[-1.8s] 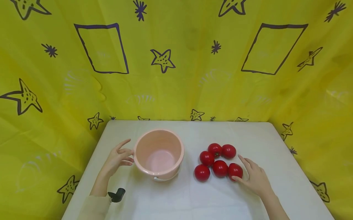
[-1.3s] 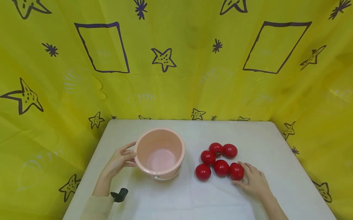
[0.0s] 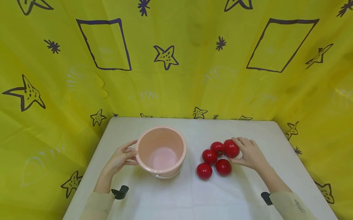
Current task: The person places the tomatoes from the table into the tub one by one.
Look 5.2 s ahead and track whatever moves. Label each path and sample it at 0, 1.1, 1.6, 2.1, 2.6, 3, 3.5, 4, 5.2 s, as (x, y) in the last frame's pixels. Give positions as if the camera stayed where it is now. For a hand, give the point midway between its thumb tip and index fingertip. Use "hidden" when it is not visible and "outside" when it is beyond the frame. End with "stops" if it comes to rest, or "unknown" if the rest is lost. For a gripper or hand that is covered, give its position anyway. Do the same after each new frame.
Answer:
red tomato: (232, 149) (162, 143) (153, 149) (154, 152) stops
right hand: (234, 150) (164, 143) (155, 151) (157, 153) (160, 153) (159, 152) (155, 147) (175, 138) (228, 172)

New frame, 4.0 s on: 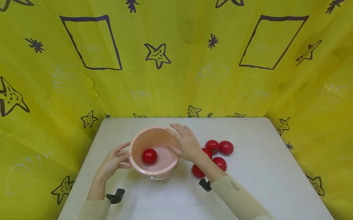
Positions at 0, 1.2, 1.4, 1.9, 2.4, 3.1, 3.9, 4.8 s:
red tomato: (220, 165) (220, 165) (218, 165) (218, 164) (212, 150) (167, 142) (145, 160) (148, 162)
right hand: (169, 138) (223, 170) (222, 167) (222, 165) (216, 152) (171, 143) (149, 162) (151, 165)

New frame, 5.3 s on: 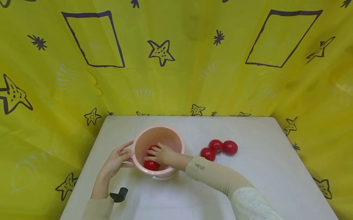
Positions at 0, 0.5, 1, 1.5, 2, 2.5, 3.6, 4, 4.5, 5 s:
red tomato: (230, 148) (230, 148) (230, 148) (230, 148) (229, 147) (231, 149) (190, 126) (168, 138) (161, 150) (163, 154)

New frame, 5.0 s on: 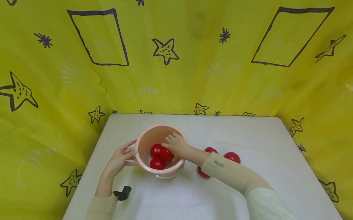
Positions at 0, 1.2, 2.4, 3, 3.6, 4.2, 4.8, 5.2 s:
red tomato: (232, 158) (232, 158) (232, 160) (232, 158) (210, 141) (167, 141) (151, 154) (152, 154)
right hand: (170, 154) (170, 143) (237, 163) (236, 160) (213, 143) (170, 143) (154, 155) (155, 154)

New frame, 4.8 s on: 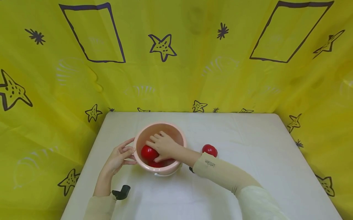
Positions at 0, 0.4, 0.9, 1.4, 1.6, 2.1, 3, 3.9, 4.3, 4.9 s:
red tomato: (203, 168) (203, 168) (203, 168) (203, 168) (203, 168) (204, 166) (204, 167) (197, 136) (174, 132) (160, 140)
right hand: (152, 153) (153, 153) (152, 151) (178, 140) (193, 146) (208, 167) (208, 168) (201, 138) (178, 134) (164, 141)

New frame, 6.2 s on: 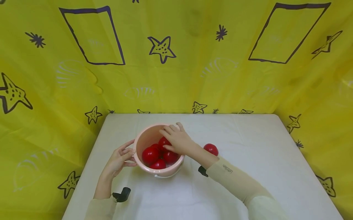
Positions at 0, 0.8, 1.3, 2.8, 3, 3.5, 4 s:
red tomato: (211, 150) (211, 150) (210, 152) (182, 138) (171, 142) (163, 149) (163, 152)
right hand: (165, 140) (211, 144) (215, 154) (187, 140) (175, 143) (166, 153) (167, 154)

